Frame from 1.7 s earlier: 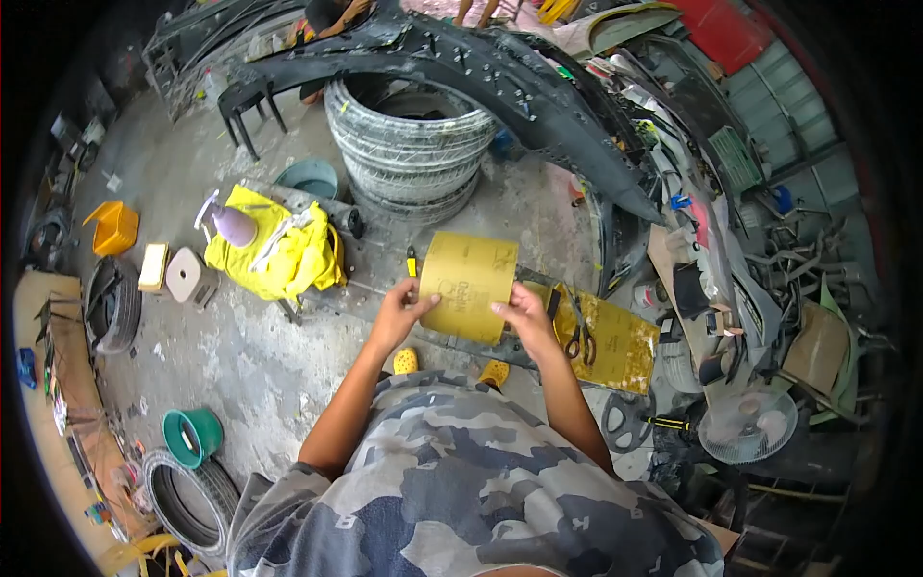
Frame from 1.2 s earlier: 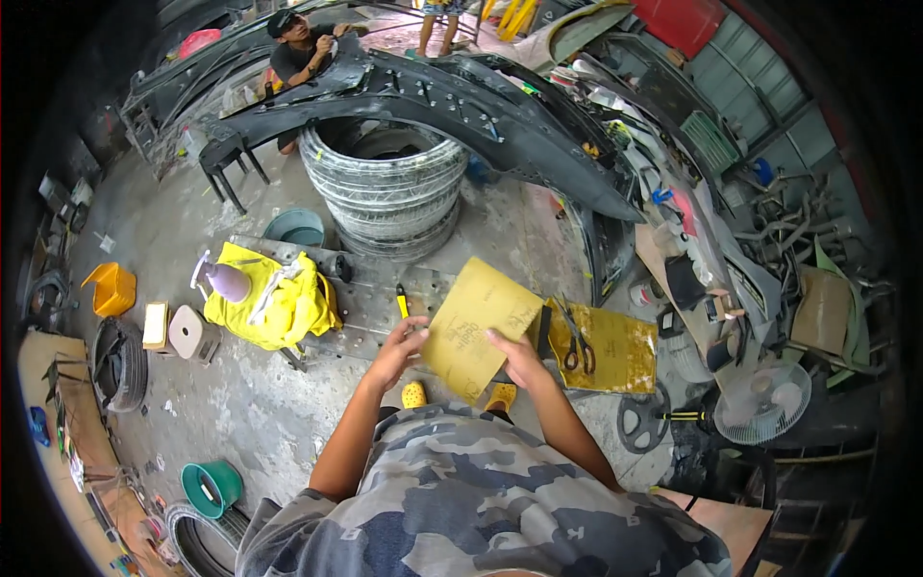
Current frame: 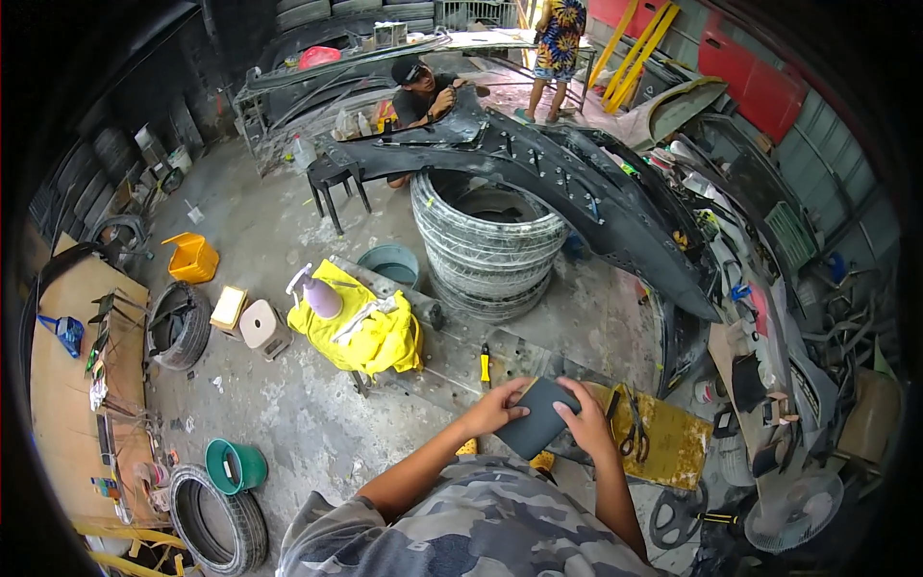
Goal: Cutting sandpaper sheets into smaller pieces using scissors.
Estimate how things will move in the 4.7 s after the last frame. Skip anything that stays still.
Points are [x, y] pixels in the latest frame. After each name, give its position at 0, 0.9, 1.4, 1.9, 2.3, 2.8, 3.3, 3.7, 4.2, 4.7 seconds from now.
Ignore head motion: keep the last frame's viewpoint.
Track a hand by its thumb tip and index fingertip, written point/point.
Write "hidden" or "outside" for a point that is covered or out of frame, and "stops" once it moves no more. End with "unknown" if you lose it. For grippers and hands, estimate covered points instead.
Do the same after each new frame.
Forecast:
yellow-backed dark gray sandpaper sheet: [538, 417] [534, 411] [535, 404] [523, 404] [530, 396] [530, 402] [520, 399] [512, 402] [515, 390] [508, 388]
left hand: [524, 412]/[534, 386] [508, 379]/[511, 367] [504, 372]/[501, 358] [494, 372]/[491, 364] [506, 365]/[505, 358] [526, 375]/[517, 366] [510, 381]/[493, 358] [502, 386]/[490, 368] [500, 374]/[487, 355] [497, 370]/[489, 351]
right hand: [558, 407]/[565, 380] [575, 380]/[581, 366] [577, 368]/[583, 354] [563, 378]/[568, 374] [563, 382]/[568, 382] [563, 386]/[569, 387] [548, 392]/[549, 390] [542, 394]/[543, 398] [539, 392]/[551, 401] [532, 402]/[549, 413]

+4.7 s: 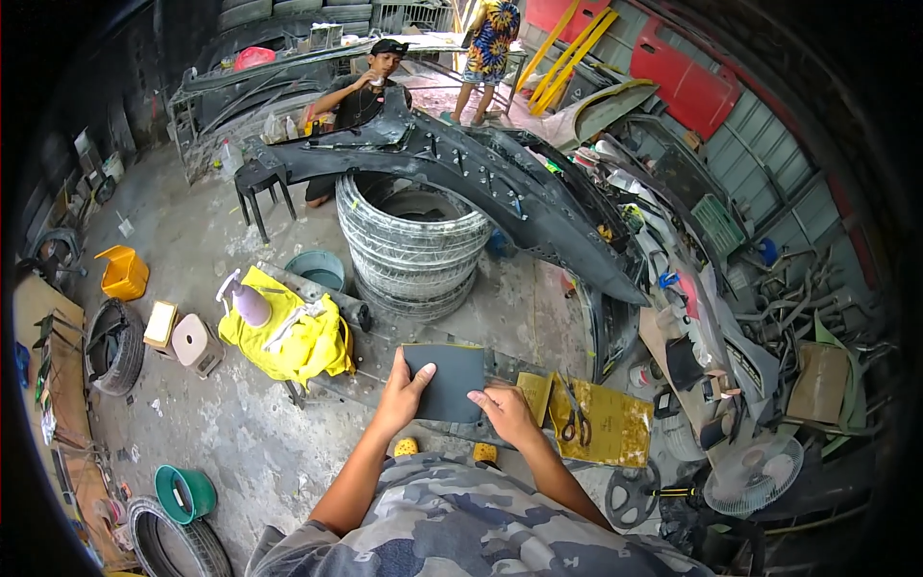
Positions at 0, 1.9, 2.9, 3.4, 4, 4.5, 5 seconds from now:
yellow-backed dark gray sandpaper sheet: [444, 382] [443, 363] [455, 380] [462, 391] [460, 396] stops
left hand: [432, 364]/[422, 346] [428, 347]/[426, 334] [436, 360]/[439, 352] [442, 369]/[438, 361] [446, 376]/[437, 371] [441, 371]/[429, 369] [441, 373]/[427, 371]
right hand: [470, 394]/[489, 404] [473, 407]/[489, 415] [485, 388]/[497, 396] [496, 373]/[504, 393] [484, 374]/[492, 388] [487, 374]/[489, 383] [486, 378]/[487, 393]

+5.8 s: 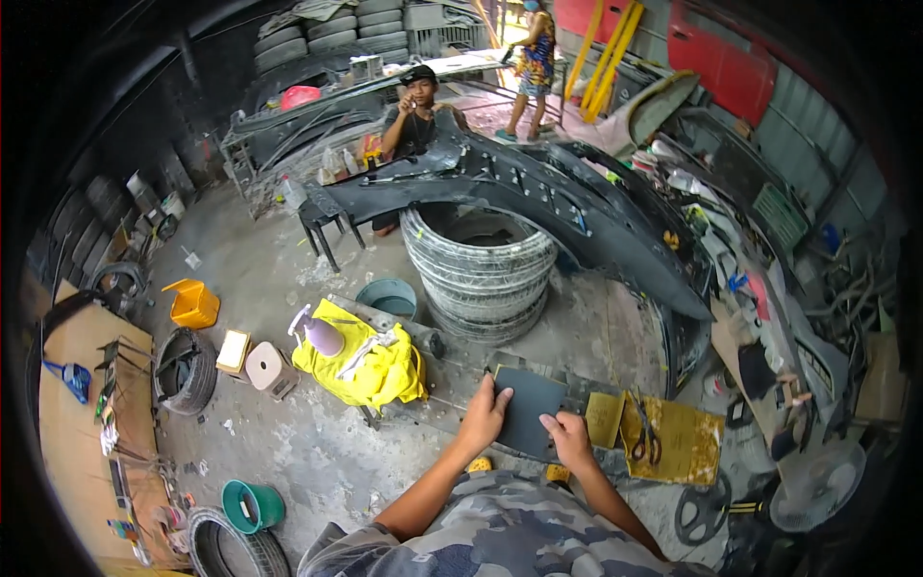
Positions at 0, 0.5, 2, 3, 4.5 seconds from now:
yellow-backed dark gray sandpaper sheet: [528, 411] [525, 402] [529, 396] [510, 405] [475, 391]
left hand: [508, 390]/[496, 385] [504, 383]/[494, 382] [519, 385]/[502, 369] [514, 401]/[488, 365] [463, 406]/[453, 370]
right hand: [540, 417]/[554, 434] [533, 431]/[549, 446] [546, 435]/[551, 445] [537, 438]/[545, 443] [592, 442]/[595, 443]

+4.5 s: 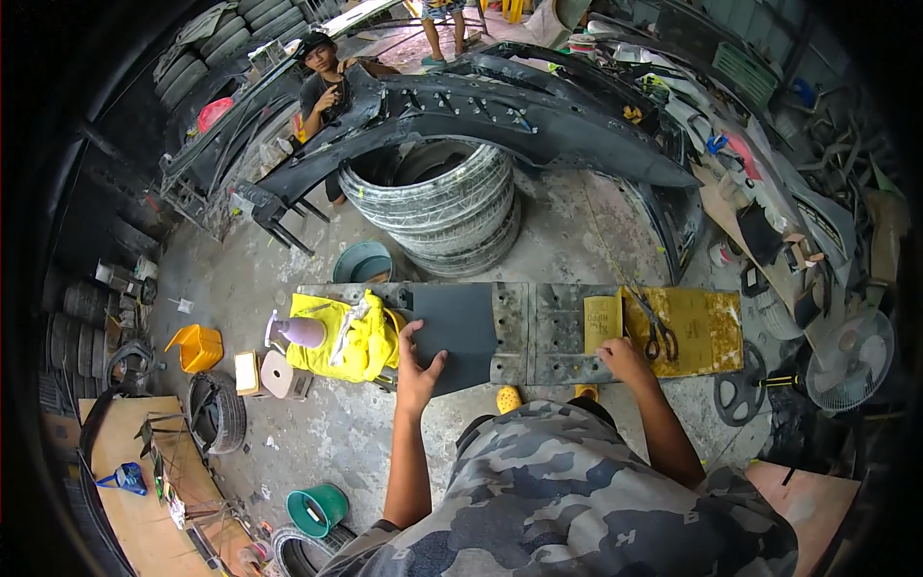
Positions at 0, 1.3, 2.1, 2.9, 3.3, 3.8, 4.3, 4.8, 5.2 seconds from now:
yellow-backed dark gray sandpaper sheet: [453, 336] [453, 359] [458, 347] [448, 335] [457, 332] [488, 333] [522, 342] [466, 320] [494, 343]
black-handled scissors: [655, 327] [652, 319] [674, 327] [598, 322] [584, 344] [593, 320] [607, 316] [593, 374] [588, 393]
left hand: [446, 356]/[423, 323] [433, 362]/[429, 352] [443, 356]/[437, 346] [434, 341]/[426, 334] [441, 337]/[432, 328] [472, 337]/[465, 320] [509, 346]/[507, 330] [447, 327]/[443, 312] [476, 347]/[476, 329]
right hand: [600, 351]/[603, 350] [652, 341]/[665, 323] [671, 340]/[673, 331] [592, 358]/[592, 333] [583, 381]/[581, 350] [569, 352]/[571, 331] [579, 344]/[587, 319] [602, 404]/[589, 386] [603, 431]/[581, 396]

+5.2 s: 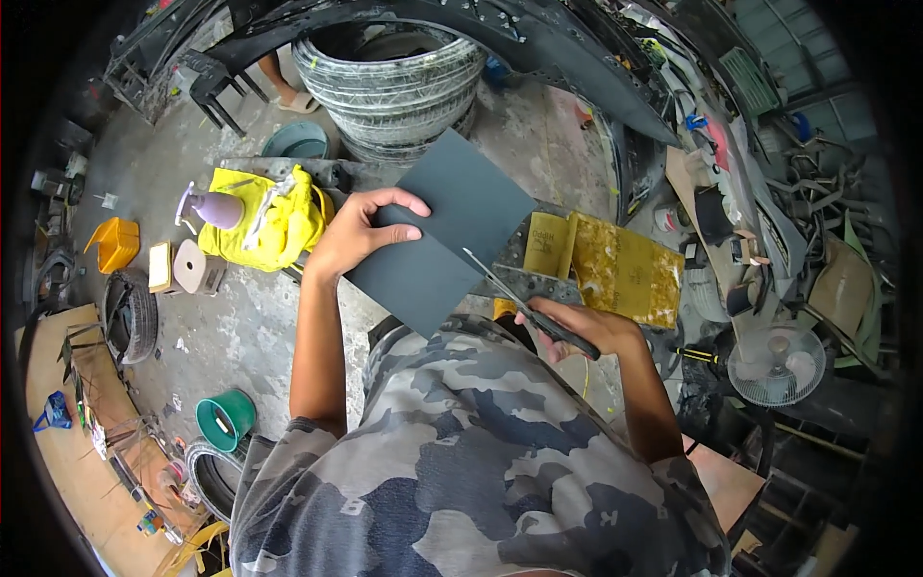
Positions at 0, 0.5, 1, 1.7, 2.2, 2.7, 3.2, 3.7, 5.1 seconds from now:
yellow-backed dark gray sandpaper sheet: [440, 234] [452, 242] [427, 220] [471, 248] [477, 236] [430, 218] [458, 243] [467, 240] hidden
black-handled scissors: [531, 312] [525, 309] [558, 304] [527, 236] [556, 223] [553, 300] [533, 304] stops
left hand: [418, 235]/[421, 215] [432, 243]/[439, 222] [392, 214]/[411, 197] [427, 223]/[451, 224] [444, 239]/[441, 219] [395, 228]/[403, 176] [424, 244]/[443, 195] [438, 240]/[458, 192] unknown
right hand: [544, 357]/[522, 314] [536, 362]/[514, 315] [559, 351]/[544, 304] [512, 257]/[526, 219] [520, 242]/[532, 219] [557, 333]/[547, 304] [542, 326]/[523, 311] [543, 338]/[527, 306] [540, 333]/[534, 315]

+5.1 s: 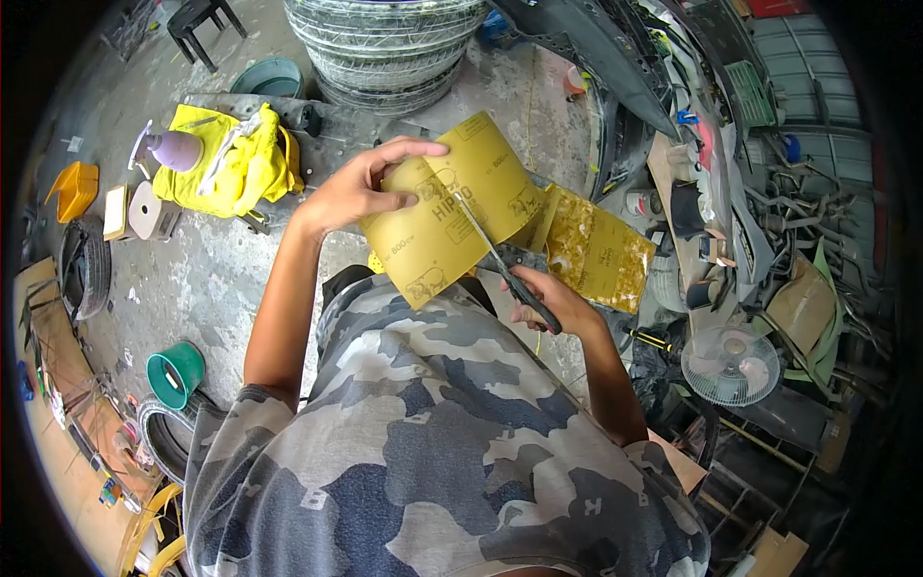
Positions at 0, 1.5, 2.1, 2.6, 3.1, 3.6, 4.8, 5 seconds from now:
yellow-backed dark gray sandpaper sheet: hidden [444, 211] [458, 223] [450, 228] [451, 224] [453, 227] [447, 218] [446, 191]
black-handled scissors: [506, 274] [509, 269] [502, 263] [499, 265] [500, 262] [499, 261] [515, 281] [530, 307]
right hand: [510, 309]/[504, 289] [518, 313]/[514, 287] [506, 300]/[501, 279] [501, 302]/[497, 282] [494, 304]/[498, 282] [494, 298]/[493, 276] [503, 301]/[507, 282] [511, 321]/[520, 297]

